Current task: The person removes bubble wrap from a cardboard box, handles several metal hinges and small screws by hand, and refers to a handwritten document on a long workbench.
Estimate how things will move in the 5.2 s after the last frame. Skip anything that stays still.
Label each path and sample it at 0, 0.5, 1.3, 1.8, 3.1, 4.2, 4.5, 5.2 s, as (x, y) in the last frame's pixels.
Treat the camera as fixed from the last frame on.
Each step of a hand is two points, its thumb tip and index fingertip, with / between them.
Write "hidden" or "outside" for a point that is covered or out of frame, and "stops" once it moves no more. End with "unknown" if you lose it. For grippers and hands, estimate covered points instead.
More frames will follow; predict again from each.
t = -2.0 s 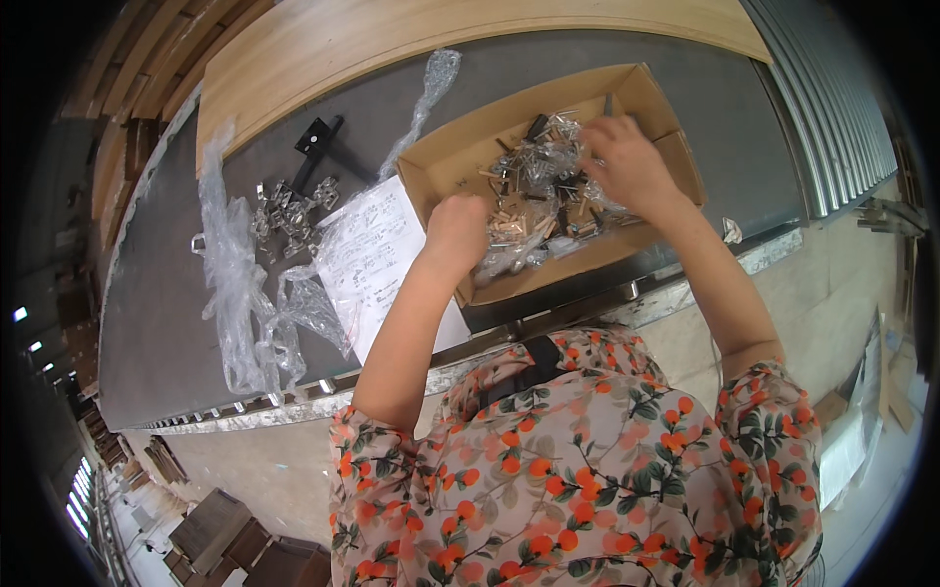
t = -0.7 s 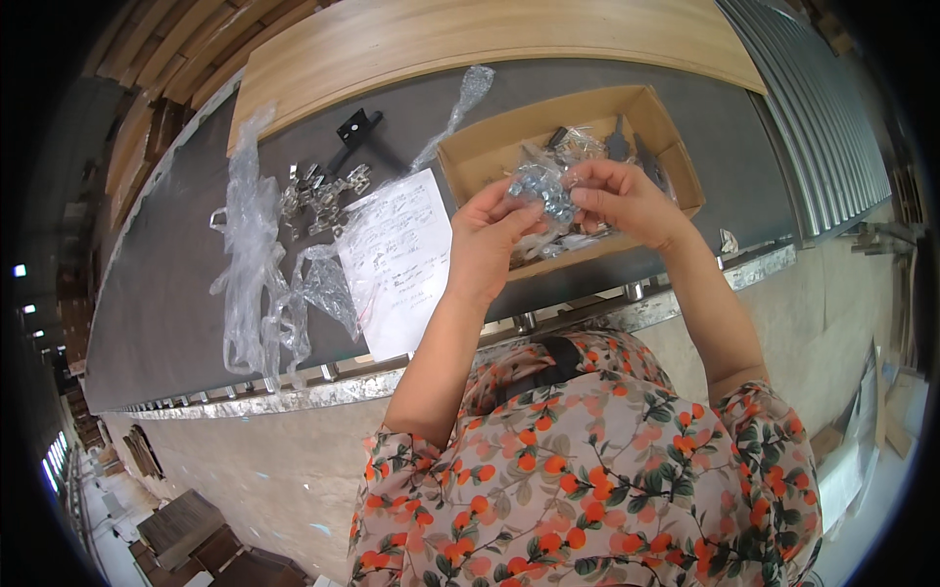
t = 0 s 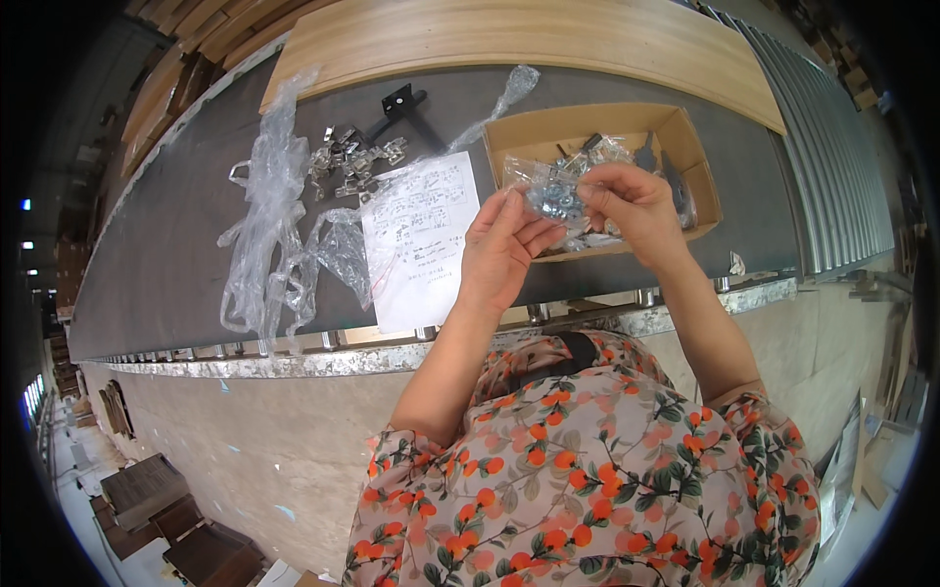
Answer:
small clear bag of bluish metal nuts: (554, 197) (572, 200) (572, 183) (564, 212) (578, 196) hidden hidden (551, 204)
long narrow strip of clear plastic wrap: (464, 139) (464, 139) (464, 139) (464, 139) (464, 139) (408, 161) (397, 148) (423, 154)
clear red-striped zip bag of hardware: (344, 254) (344, 254) (344, 254) (344, 254) (344, 254) (344, 254) (283, 256) (302, 260)
left hand: (513, 198)/(530, 187) (539, 179)/(549, 164) (559, 214)/(558, 178) (554, 229)/(547, 182) (436, 271)/(429, 257) (372, 200)/(370, 190) (340, 259)/(335, 235) (457, 183)/(459, 181)
right hand: (587, 195)/(584, 182) (609, 173)/(598, 162) (613, 169)/(601, 160) (614, 212)/(607, 209) (584, 205)/(576, 180) (439, 193)/(418, 185) (434, 166)/(413, 164) (358, 346)/(289, 336)

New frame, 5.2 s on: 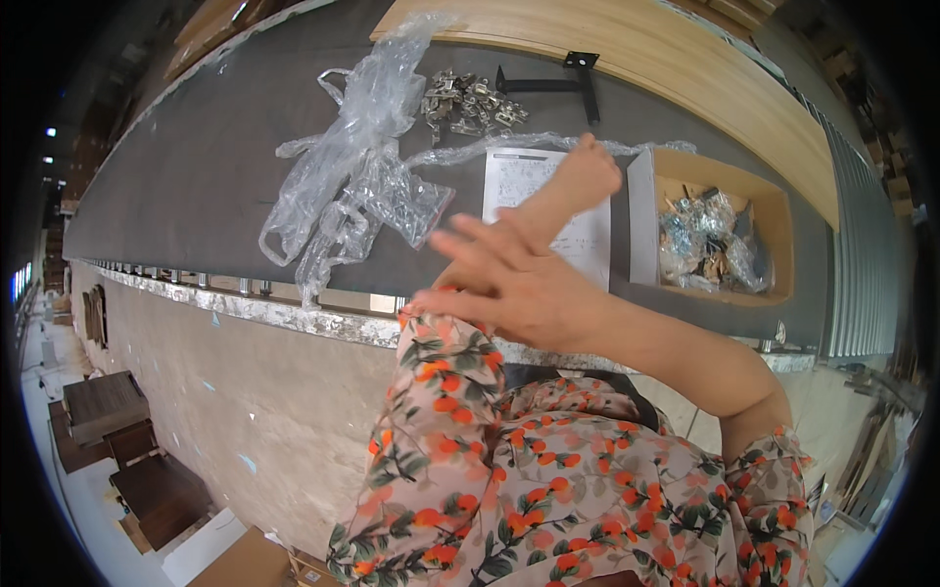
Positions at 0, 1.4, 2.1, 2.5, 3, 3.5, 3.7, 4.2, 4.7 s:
small clear bag of bluish metal nuts: (677, 235) (661, 226) (695, 239) (663, 266) (641, 283) (643, 295) (641, 297) (637, 303) (643, 316)
long narrow strip of clear plastic wrap: (566, 142) (541, 142) stops
left hand: (597, 183)/(598, 182) (587, 266)/(586, 258) (672, 284)/(665, 257) (663, 288)/(666, 275) (640, 314)/(635, 276) (634, 306)/(635, 290) (629, 304)/(633, 290) (629, 317)/(632, 287) (635, 346)/(639, 327)
right hand: (498, 320)/(436, 289) (678, 238)/(689, 247) (727, 251)/(723, 246) (709, 280)/(699, 253) (675, 321)/(673, 282) (677, 325)/(672, 290) (674, 315)/(668, 292) stops

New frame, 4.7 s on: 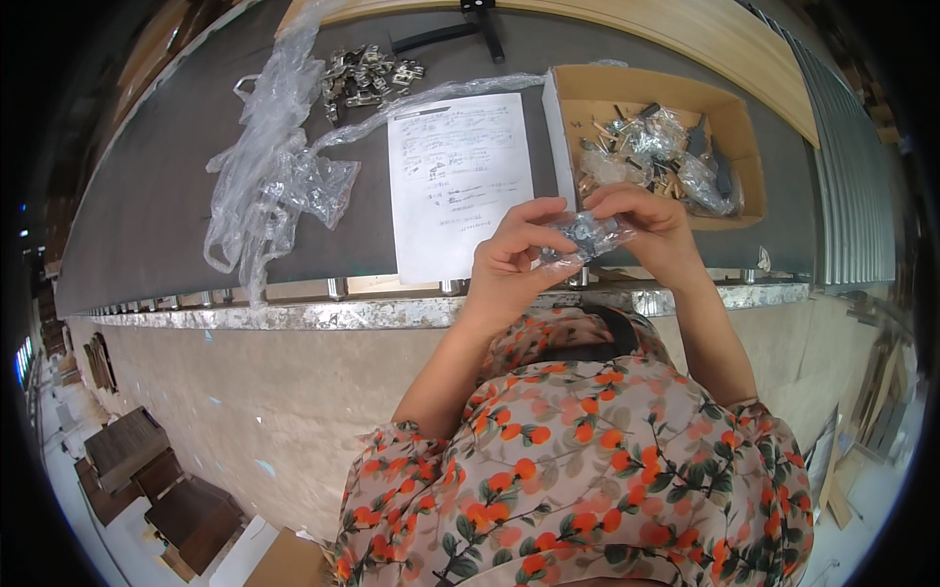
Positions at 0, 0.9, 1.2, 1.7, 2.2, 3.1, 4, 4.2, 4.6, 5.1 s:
small clear bag of bluish metal nuts: (582, 238) (575, 228) (578, 251) (562, 230) (563, 228) (546, 262) (365, 197) (372, 197) (375, 197) (367, 196)
clear bag of wooden dowels: (607, 170) (607, 170) (607, 170) (607, 170) (607, 170) (607, 170) (623, 183) (627, 189) stops
left hand: (573, 270)/(570, 247) (562, 278)/(554, 233) (560, 241)/(557, 223) (536, 231)/(536, 219) (539, 233)/(537, 231) (535, 238)/(544, 236) (361, 191)/(368, 194) (371, 196)/(373, 196) (371, 199)/(375, 198) (332, 196)/(373, 195)
right hand: (610, 232)/(598, 210) (604, 225)/(597, 207) (601, 235)/(588, 202) (589, 235)/(584, 220) (592, 222)/(589, 212) (571, 250)/(568, 241) (664, 189)/(664, 182) (653, 202)/(654, 196) stops

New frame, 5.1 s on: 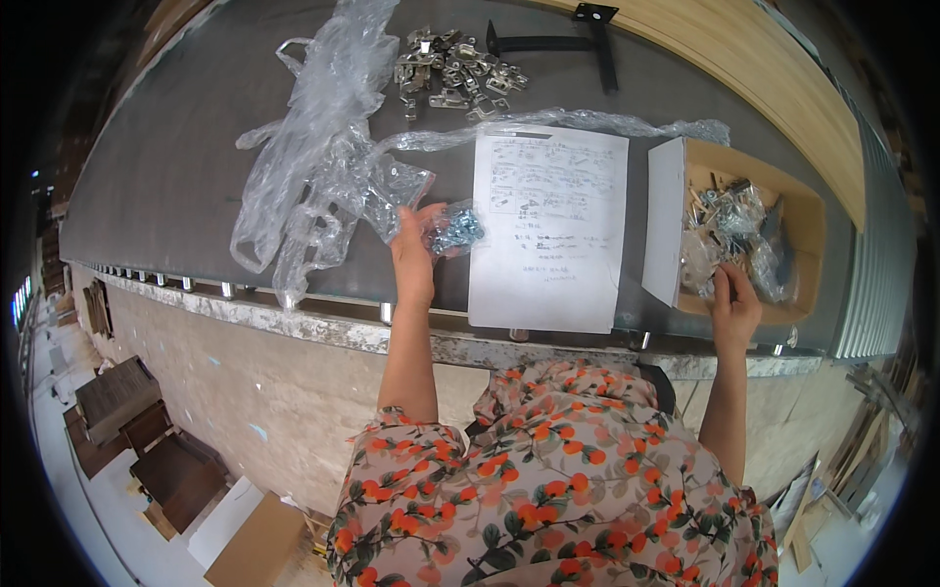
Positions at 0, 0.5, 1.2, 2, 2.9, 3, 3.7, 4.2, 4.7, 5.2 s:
clear bag of wooden dowels: (702, 260) (698, 254) (745, 231) (753, 224) (735, 283) stops
small clear bag of silver screws: hidden hidden hidden hidden (743, 219) (742, 220) (713, 197) (686, 189) (713, 209) (727, 267)
left hand: (399, 209)/(443, 208) (412, 229)/(393, 214) (543, 305)/(530, 288) (722, 247)/(728, 207) (719, 192)/(728, 206) (720, 193)/(729, 207) (712, 220)/(714, 200) (699, 289)/(701, 266) (707, 279)/(701, 254) (736, 293)/(732, 271)
right hand: (721, 273)/(724, 266) (700, 280)/(703, 270) (763, 227)/(756, 215) (800, 201)/(794, 198) (760, 249)/(747, 223) (756, 253)/(743, 228) (733, 231)/(737, 210) (715, 199)/(717, 213) (731, 208)/(719, 207) (747, 253)/(742, 256)

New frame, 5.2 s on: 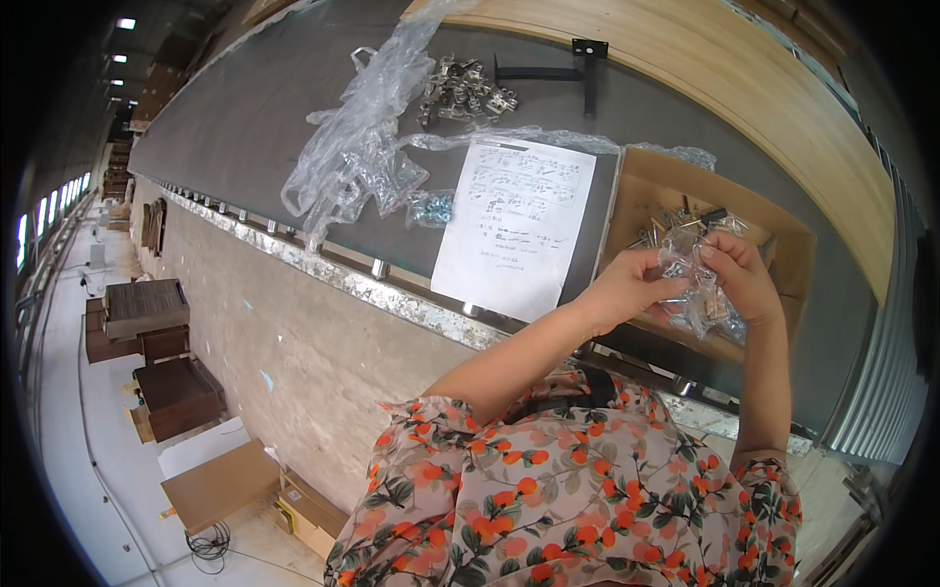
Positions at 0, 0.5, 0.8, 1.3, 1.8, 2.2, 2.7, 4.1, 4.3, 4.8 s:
small clear bag of silver screws: (681, 264) (685, 273) (703, 279) (749, 286) (752, 285) (765, 288) (774, 296) (705, 243) stops
left hand: (685, 285)/(689, 271) (678, 289)/(685, 278) (673, 309)/(675, 278) (678, 325)/(661, 311) (678, 329)/(655, 315) (677, 328)/(647, 323) (669, 324)/(653, 312) (667, 323)/(646, 310) (666, 321)/(648, 311) (667, 313)/(645, 303)
right hand: (705, 252)/(701, 256) (708, 250)/(703, 253) (728, 254)/(723, 253) (780, 272)/(775, 272) (779, 271)/(775, 272) (775, 271)/(769, 275) (780, 276)/(771, 277) (704, 304)/(701, 292) (703, 305)/(701, 292) (803, 333)/(805, 321)

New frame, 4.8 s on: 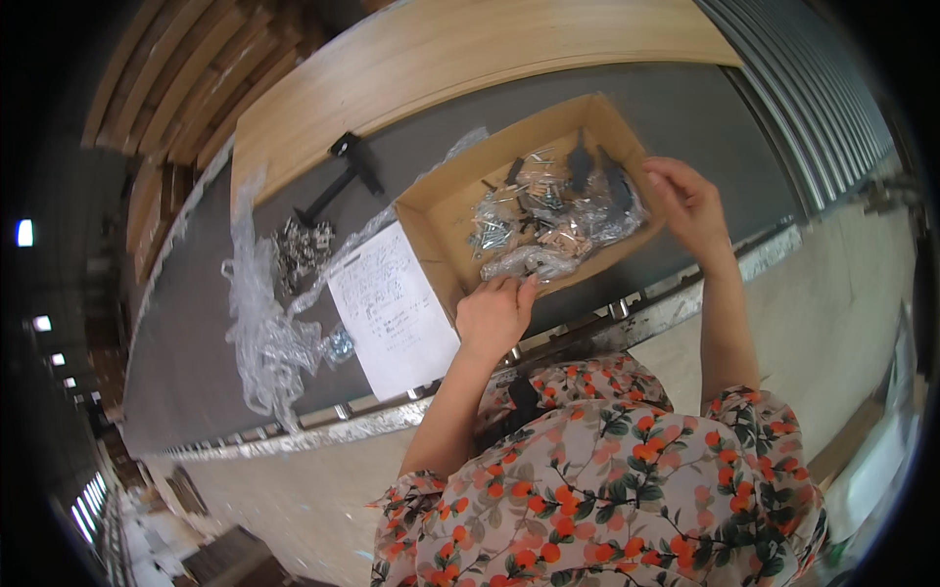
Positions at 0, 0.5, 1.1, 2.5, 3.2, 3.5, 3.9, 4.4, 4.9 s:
open cardboard box: (529, 205) (529, 205) (529, 205) (515, 225) (493, 221) stops
larger clear zip bag with metal fittings: hidden hidden (562, 207) (562, 207) (540, 227) (508, 203) (497, 201) (542, 229) (470, 361)
left hand: (532, 282)/(516, 289) (545, 276)/(525, 264) (546, 273)/(526, 265) (433, 256)/(425, 227) (540, 262)/(515, 211) (501, 244)/(511, 241) (489, 240)/(497, 237) (523, 271)/(527, 254) (469, 323)/(485, 318)
right hand: (655, 176)/(649, 165) (737, 316)/(732, 309) (603, 206)/(578, 193) (567, 170)/(549, 154) (569, 195)/(563, 199) (549, 175)/(540, 175) (543, 173)/(532, 168) (590, 161)/(582, 156) (498, 324)/(497, 274)

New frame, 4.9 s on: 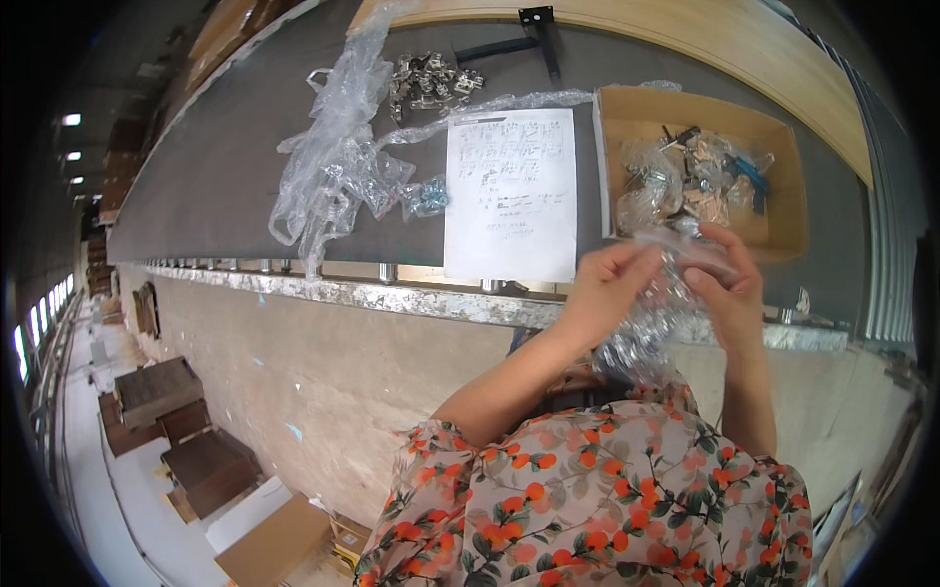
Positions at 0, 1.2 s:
handwritten paper sheet: (510, 194) (576, 175)
larger clear zip bag with metal fittings: (656, 305) (519, 246)
left hand: (654, 259)/(665, 261) (520, 210)/(528, 214)
right hand: (688, 278)/(698, 226) (590, 215)/(590, 194)

